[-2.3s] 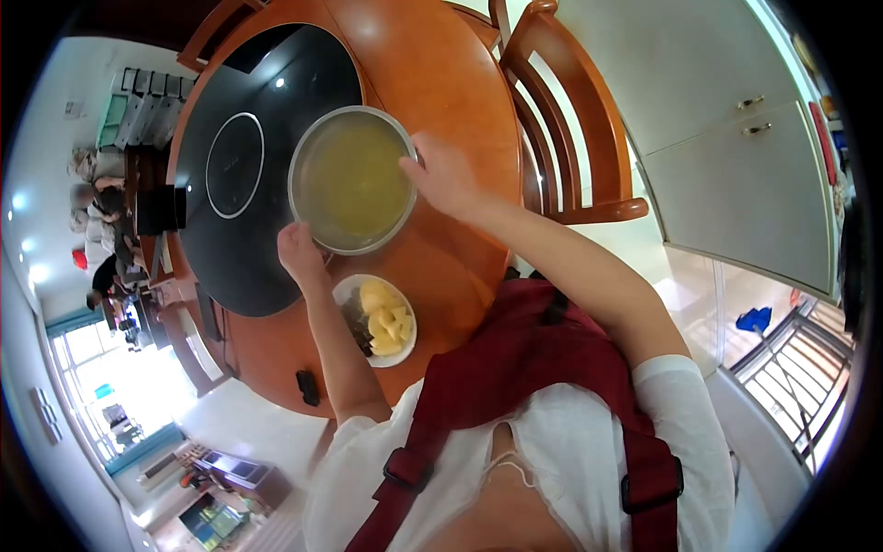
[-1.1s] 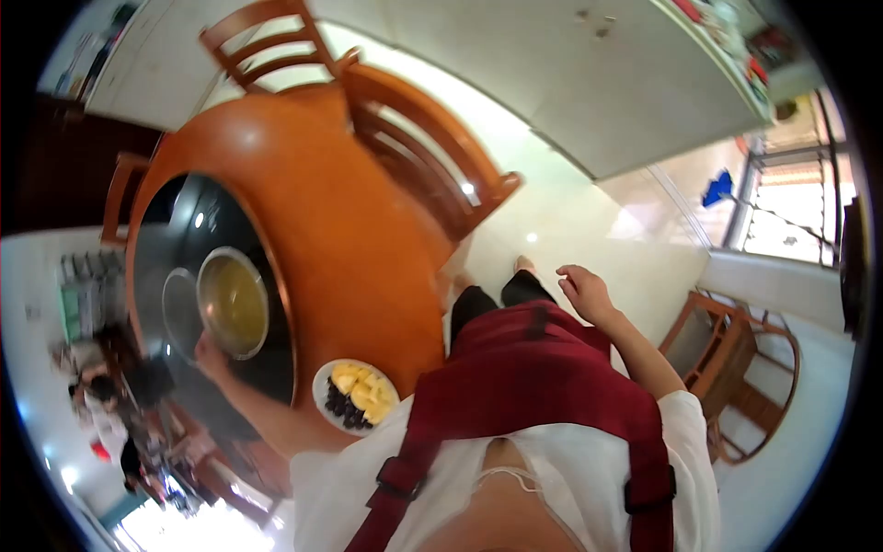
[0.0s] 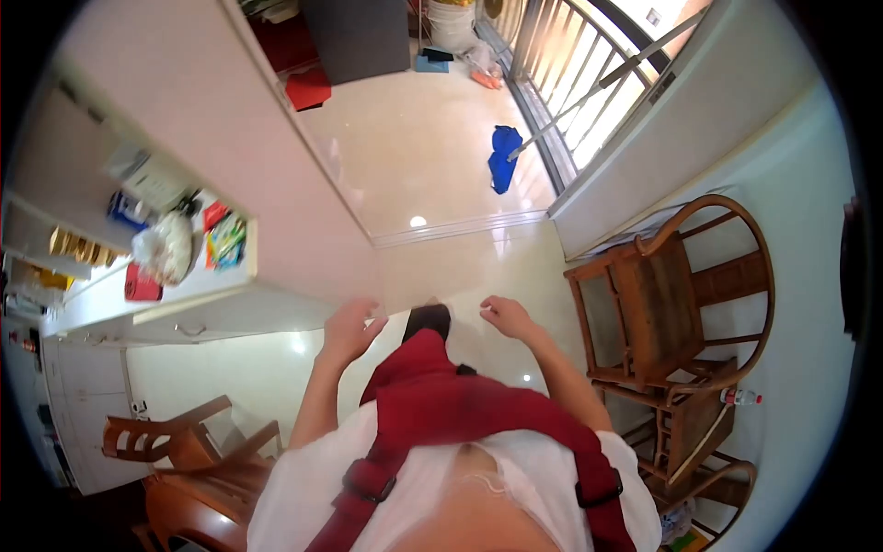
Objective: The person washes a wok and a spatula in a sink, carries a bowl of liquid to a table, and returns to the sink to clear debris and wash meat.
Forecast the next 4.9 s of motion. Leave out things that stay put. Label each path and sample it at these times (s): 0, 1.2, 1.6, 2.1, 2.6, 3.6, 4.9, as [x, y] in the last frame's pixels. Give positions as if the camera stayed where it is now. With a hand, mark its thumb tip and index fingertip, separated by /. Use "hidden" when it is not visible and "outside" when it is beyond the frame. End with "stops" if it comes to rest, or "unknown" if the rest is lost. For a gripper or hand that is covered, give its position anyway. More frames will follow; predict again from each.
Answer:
left hand: [383, 320]/[374, 307] [347, 70]/[337, 78] [284, 27]/[278, 33] [229, 68]/[224, 72] [211, 28]/[209, 30] [213, 19]/[213, 19] [228, 33]/[225, 34]
right hand: [487, 311]/[489, 305] [387, 37]/[390, 39] [414, 48]/[423, 50] [264, 19]/[267, 20] outside outside [240, 23]/[245, 21]

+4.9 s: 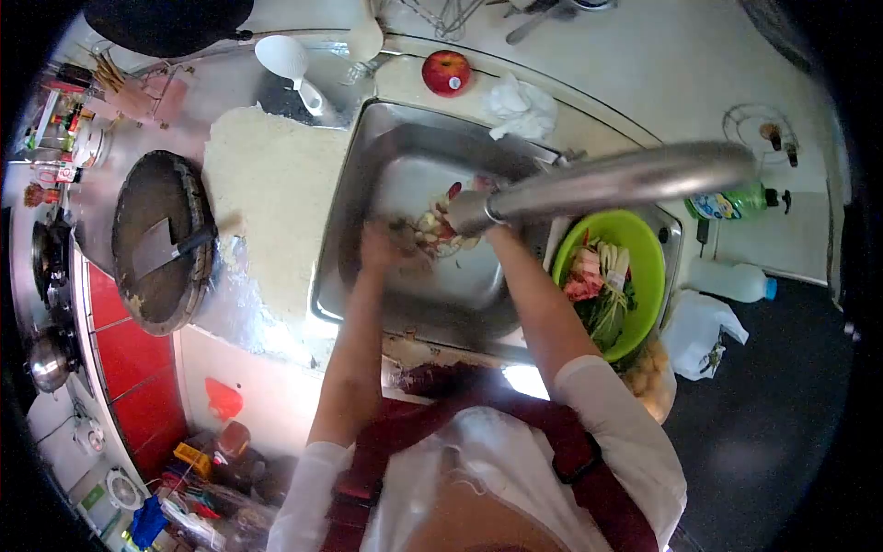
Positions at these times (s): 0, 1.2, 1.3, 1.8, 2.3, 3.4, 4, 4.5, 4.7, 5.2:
food scraps and peels: [439, 228] [442, 276] [441, 275] [447, 272] [448, 269] [433, 289] [413, 301] [496, 365] [532, 391] [594, 434]
left hand: [401, 241]/[384, 217] [425, 242]/[426, 224] [427, 246]/[429, 230] [426, 253]/[434, 236] [428, 248]/[436, 230] [430, 276]/[436, 264] [429, 263]/[419, 282] [455, 252]/[472, 260] [548, 311]/[564, 318] [600, 439]/[596, 436]
right hand: [452, 208]/[466, 184] [437, 235]/[434, 222] [441, 237]/[442, 227] [449, 201]/[447, 185] [444, 221]/[446, 204] [432, 294]/[436, 274] [416, 278]/[416, 286] [459, 250]/[460, 254] [562, 317]/[555, 316] [605, 444]/[600, 441]

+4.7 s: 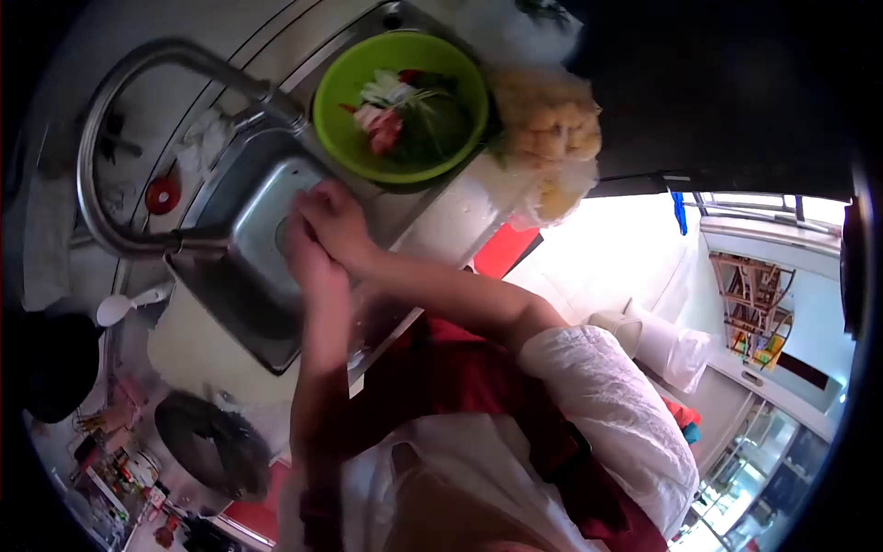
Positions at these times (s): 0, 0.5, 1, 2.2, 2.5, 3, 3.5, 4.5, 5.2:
food scraps and peels: [468, 233] [580, 190] [573, 168] hidden hidden hidden hidden hidden hidden
left hand: [303, 210]/[323, 194] [572, 189]/[571, 191] [559, 196]/[557, 183] [336, 252]/[333, 256] [334, 262]/[332, 256] [258, 304]/[258, 295] [267, 321]/[263, 310] [262, 336]/[256, 329] [249, 344]/[251, 329]
right hand: [308, 201]/[316, 203] [584, 187]/[578, 190] [586, 161]/[579, 159] [586, 173]/[592, 170] [567, 215]/[562, 219] [313, 314]/[305, 307] [353, 313]/[337, 308] [320, 331]/[315, 333] [320, 273]/[320, 271]

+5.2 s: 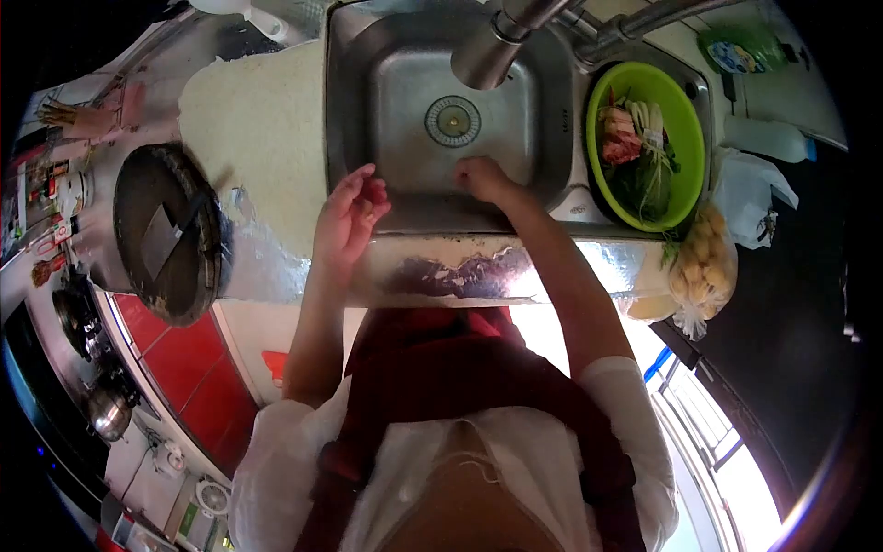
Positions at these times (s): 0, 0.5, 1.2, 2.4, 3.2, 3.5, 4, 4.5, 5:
piece of raw pork: [620, 135] [620, 135] [620, 135] [620, 135] [620, 135] [620, 122] [641, 126] [523, 103] [422, 117]
small green leafy sprig: hidden hidden hidden hidden hidden hidden [629, 168] [542, 154] [488, 150]
left hand: [352, 182]/[368, 169] [330, 168]/[378, 156] [378, 165]/[411, 162] [622, 254]/[622, 249] [432, 157]/[439, 157] [413, 170]/[418, 169] [499, 140]/[515, 137] [495, 83]/[523, 78] [399, 101]/[429, 93]
right hand: [455, 177]/[457, 175] [442, 200]/[443, 197] [466, 202]/[459, 196] [665, 313]/[671, 297] [647, 215]/[651, 209] [604, 147]/[612, 120] [653, 153]/[655, 117] [526, 170]/[528, 133] [502, 183]/[496, 165]

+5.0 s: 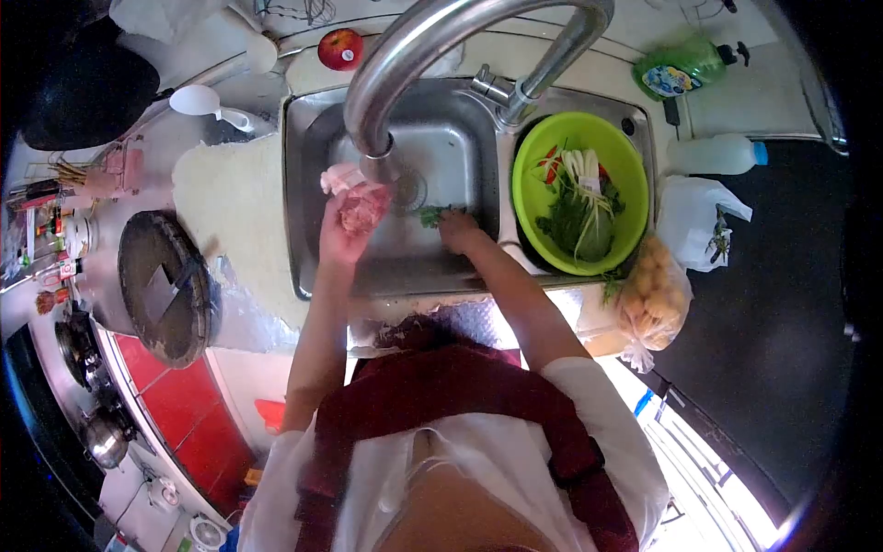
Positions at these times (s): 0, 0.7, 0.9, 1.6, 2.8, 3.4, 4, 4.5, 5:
piece of raw pork: [356, 201] [388, 189] [380, 184] [376, 187] [375, 191] [380, 199] [379, 177] [386, 170] [385, 185]
left hand: [335, 191]/[360, 180] [365, 168]/[388, 156] [361, 171]/[383, 157] [365, 172]/[387, 189] [330, 170]/[376, 158] [359, 157]/[381, 149] [359, 160]/[377, 155] [384, 158]/[402, 156] [368, 170]/[392, 166]
right hand: [447, 244]/[442, 228] [459, 103]/[494, 71] [435, 103]/[455, 65] [390, 181]/[399, 165] [359, 173]/[361, 164] [358, 160]/[364, 154] [384, 134]/[386, 131] [429, 110]/[424, 104] [467, 99]/[466, 65]

